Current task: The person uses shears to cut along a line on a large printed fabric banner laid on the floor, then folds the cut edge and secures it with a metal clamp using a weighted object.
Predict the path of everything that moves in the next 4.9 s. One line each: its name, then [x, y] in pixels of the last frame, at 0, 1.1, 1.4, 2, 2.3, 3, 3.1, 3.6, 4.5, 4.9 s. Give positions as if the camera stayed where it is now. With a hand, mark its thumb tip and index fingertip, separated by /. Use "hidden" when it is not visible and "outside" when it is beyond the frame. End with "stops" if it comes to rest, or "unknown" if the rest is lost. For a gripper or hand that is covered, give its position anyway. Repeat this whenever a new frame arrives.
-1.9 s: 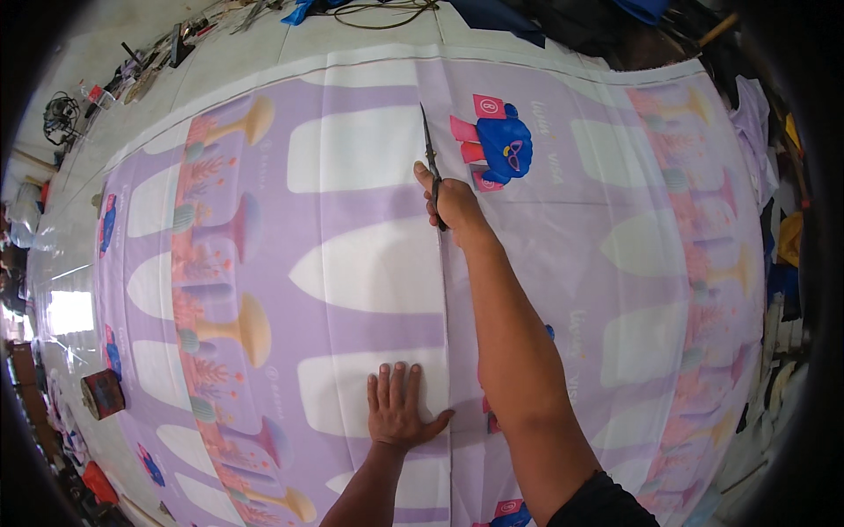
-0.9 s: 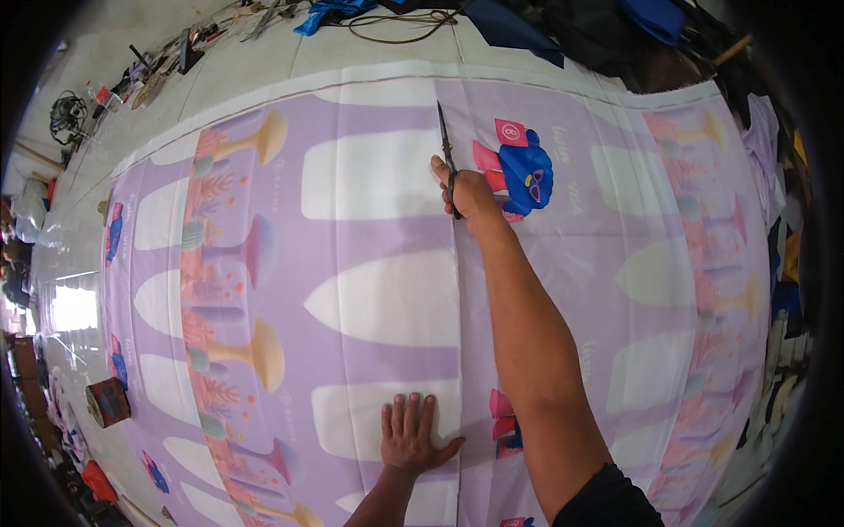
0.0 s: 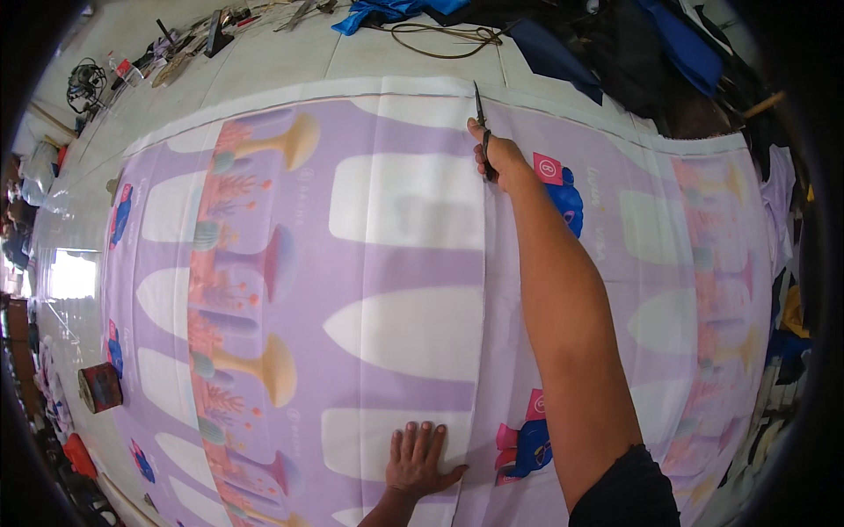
black shears: [484, 132] [566, 507] [566, 505] [591, 523] outside outside outside outside outside outside
long purple printed fabric banner: [646, 329] [646, 329] [646, 329] [646, 329] [646, 329] [646, 329] [646, 329] [646, 329] [652, 443] outside
left hand: [463, 466]/[440, 430] [455, 447]/[435, 412] [462, 447]/[444, 407] outside outside outside outside outside outside unknown
right hand: [466, 120]/[476, 149] [541, 507]/[560, 506] [534, 506]/[558, 505] [552, 504]/[572, 500] outside outside outside outside outside unknown

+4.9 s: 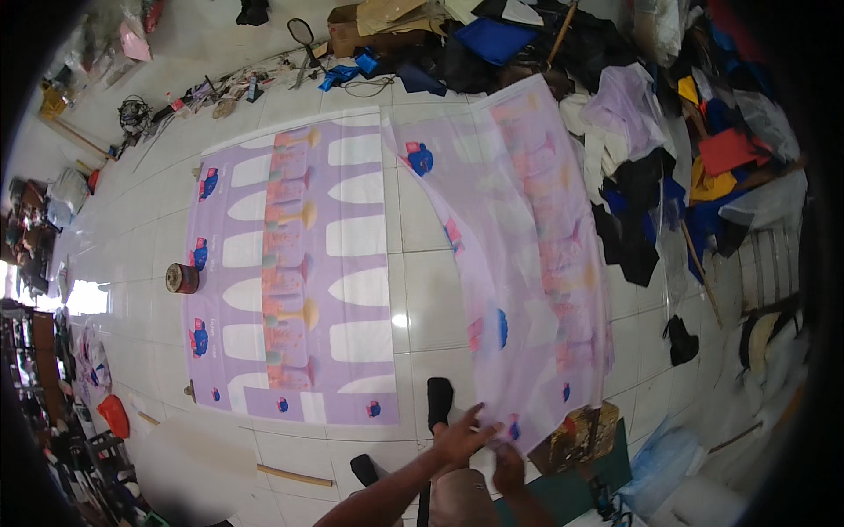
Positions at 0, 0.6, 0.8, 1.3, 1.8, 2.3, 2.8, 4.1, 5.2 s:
long purple printed fabric banner: [534, 250] [528, 212] [541, 205] [524, 184] [463, 242] [353, 243] [292, 256] [343, 273] [338, 236]
left hand: [498, 426]/[483, 405] [436, 445]/[426, 408] [304, 478]/[296, 468] [208, 516]/[217, 518] [132, 407]/[134, 403] [102, 320]/[105, 318] [113, 232]/[119, 226] [204, 219]/[203, 215] [221, 189]/[226, 185]
right hand: [505, 450]/[507, 440] [517, 298]/[515, 298] [561, 238]/[556, 241] [426, 246]/[453, 256] [245, 281]/[261, 283] [152, 280]/[162, 288] [111, 295]/[117, 300] [218, 369]/[220, 371] [209, 388]/[214, 392]

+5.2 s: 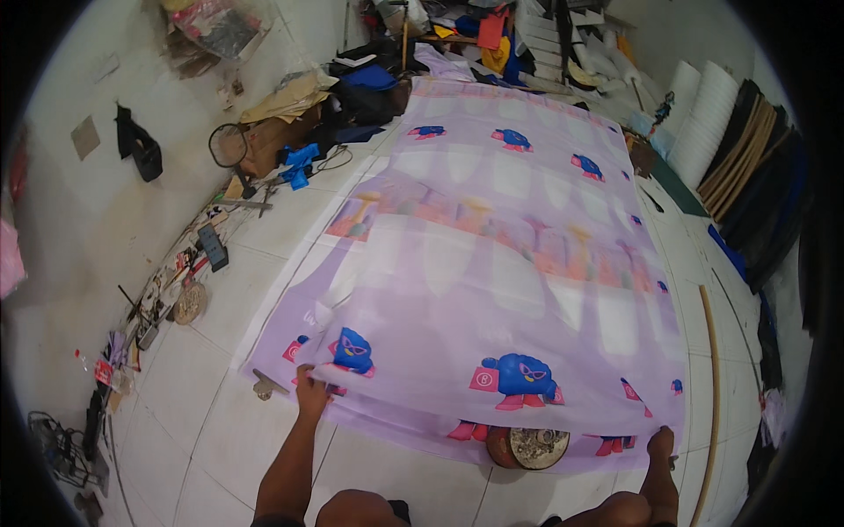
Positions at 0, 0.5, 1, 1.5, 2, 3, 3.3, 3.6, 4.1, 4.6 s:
long purple printed fabric banner: [488, 235] [468, 223] [489, 243] [558, 264] [536, 252] [569, 264] [595, 268] [589, 261] [603, 262] [591, 260]
rusty red can weight: [530, 445] [530, 445] [530, 445] [530, 445] [528, 437] [524, 526] stops
left hand: [326, 383]/[324, 370] [274, 327]/[267, 316] [255, 364]/[233, 344] [317, 373]/[303, 382] [357, 383]/[361, 396] [361, 388]/[359, 401] [353, 384]/[352, 393] [341, 377]/[342, 386] [354, 396]/[352, 401] [347, 400]/[345, 405]
right hand: [666, 433]/[667, 428] [638, 438]/[638, 434] [647, 437]/[646, 434] [631, 447]/[631, 444] [548, 440]/[554, 417] outside/[520, 514] [608, 452]/[613, 441] [607, 442]/[620, 427] [610, 453]/[621, 444] [620, 448]/[617, 466]

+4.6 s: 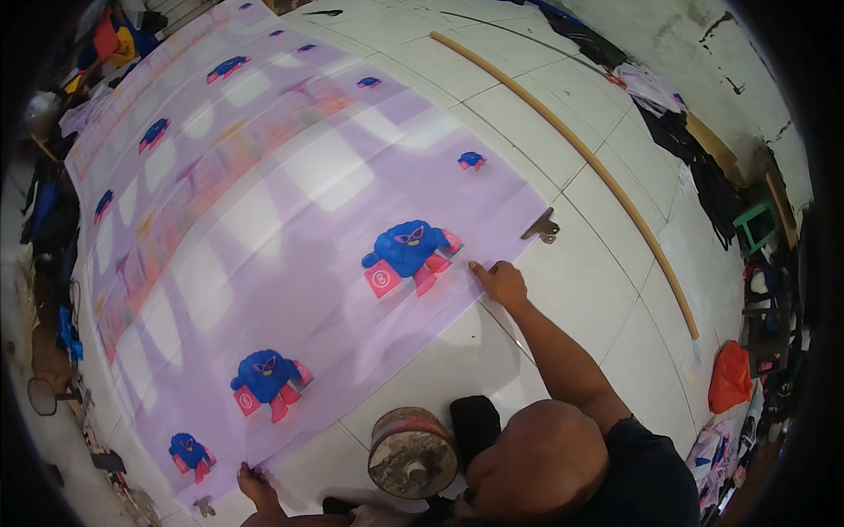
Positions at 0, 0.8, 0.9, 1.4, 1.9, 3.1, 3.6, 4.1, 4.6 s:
long purple printed fabric banner: [237, 152] [178, 207] [189, 203] [202, 196] [205, 189] [193, 186] [206, 204] [222, 182] [224, 200]
left hand: [241, 462]/[246, 465] [204, 472]/[207, 468] [202, 470]/[205, 464] [188, 472]/[189, 463] [185, 479]/[188, 471] [199, 478]/[201, 478] [244, 490]/[235, 489] [215, 485]/[209, 492] [172, 476]/[167, 474]
right hand: [471, 266]/[491, 277] [464, 257]/[481, 267] [461, 264]/[485, 271] [463, 263]/[487, 281] [456, 268]/[466, 286] [480, 216]/[482, 218] [517, 239]/[519, 230] [510, 216]/[514, 213] [519, 160]/[520, 158]

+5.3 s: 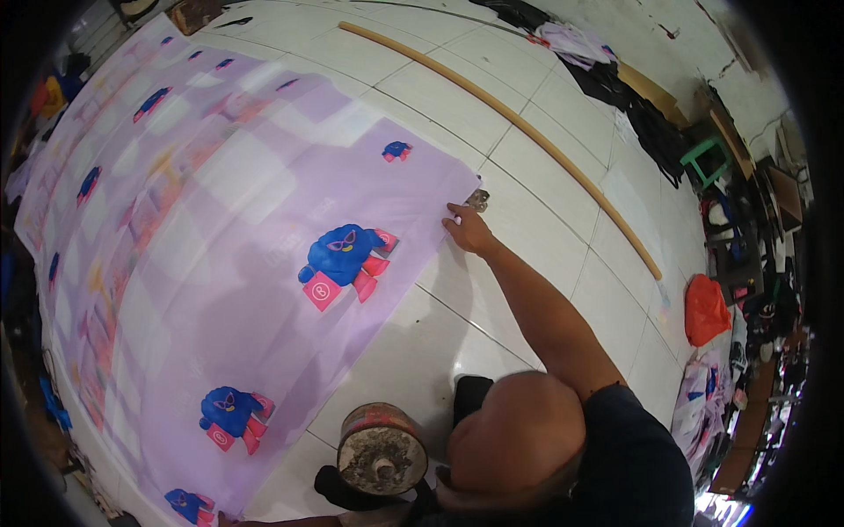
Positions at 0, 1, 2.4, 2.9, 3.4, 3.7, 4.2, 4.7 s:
long purple printed fabric banner: [185, 178] [264, 137] [296, 137] [308, 141] [311, 139] [310, 146] [316, 147] [318, 148]
metal bulldog clamp: [477, 199] [475, 205] [474, 204] [495, 207] [528, 228] stops
left hand: [202, 496]/[206, 500] [426, 269]/[417, 239] [422, 261]/[420, 244] [422, 257]/[419, 242] [423, 252]/[421, 242] [422, 249]/[420, 242] [430, 247]/[424, 235] [435, 243]/[430, 235]
right hand: [444, 220]/[449, 205] [482, 212]/[492, 214] [473, 194]/[486, 206] [504, 208]/[508, 213] [532, 228]/[545, 217] [462, 230]/[459, 216] [458, 218]/[453, 216] [460, 220]/[456, 213]

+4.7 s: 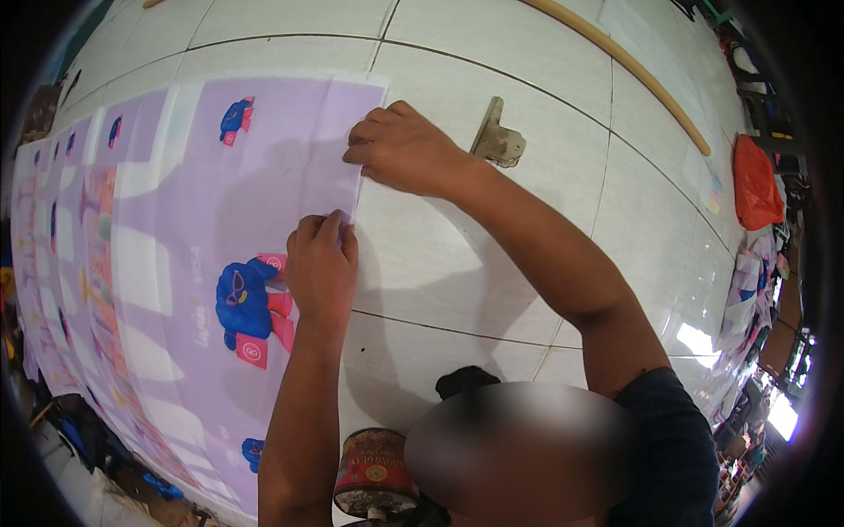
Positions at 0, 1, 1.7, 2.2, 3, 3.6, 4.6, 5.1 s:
metal bulldog clamp: [497, 140] [497, 140] [497, 140] [497, 140] [497, 140] [497, 140] [456, 192] [388, 201]
left hand: [346, 229]/[335, 216] [329, 220]/[327, 216] [332, 221]/[328, 216] [346, 225]/[334, 215] stops
right hand: [372, 169]/[360, 161] [376, 160]/[377, 146] [357, 127]/[366, 132] [361, 121]/[372, 117] [366, 98]/[366, 117] [357, 113]/[368, 120] [465, 168]/[479, 168] [407, 188]/[409, 197]

